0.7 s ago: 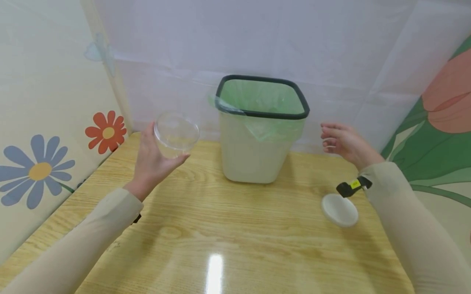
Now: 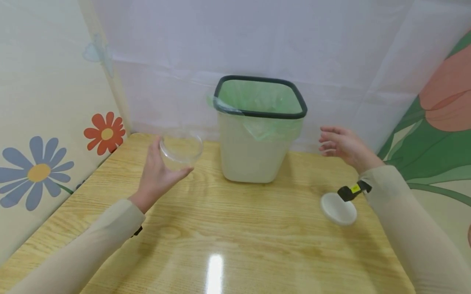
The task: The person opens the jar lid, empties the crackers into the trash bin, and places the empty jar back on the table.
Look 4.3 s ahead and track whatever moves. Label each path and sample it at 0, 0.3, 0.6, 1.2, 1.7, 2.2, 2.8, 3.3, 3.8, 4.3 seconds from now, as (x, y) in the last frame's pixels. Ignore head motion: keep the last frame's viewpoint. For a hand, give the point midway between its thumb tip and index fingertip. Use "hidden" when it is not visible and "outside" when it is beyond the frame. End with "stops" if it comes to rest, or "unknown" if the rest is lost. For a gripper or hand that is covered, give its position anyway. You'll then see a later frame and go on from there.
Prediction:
clear plastic jar: (181, 150) (182, 155) (182, 160) (187, 165) (192, 171) (194, 174) (196, 176) (196, 178) (196, 181) (196, 185)
left hand: (169, 153) (170, 158) (171, 161) (177, 166) (180, 171) (183, 174) (183, 175) (183, 176) (183, 180) (182, 184)
right hand: (312, 131) (312, 133) (313, 134) (313, 139) (313, 144) (312, 150) (312, 153) (312, 154) stops

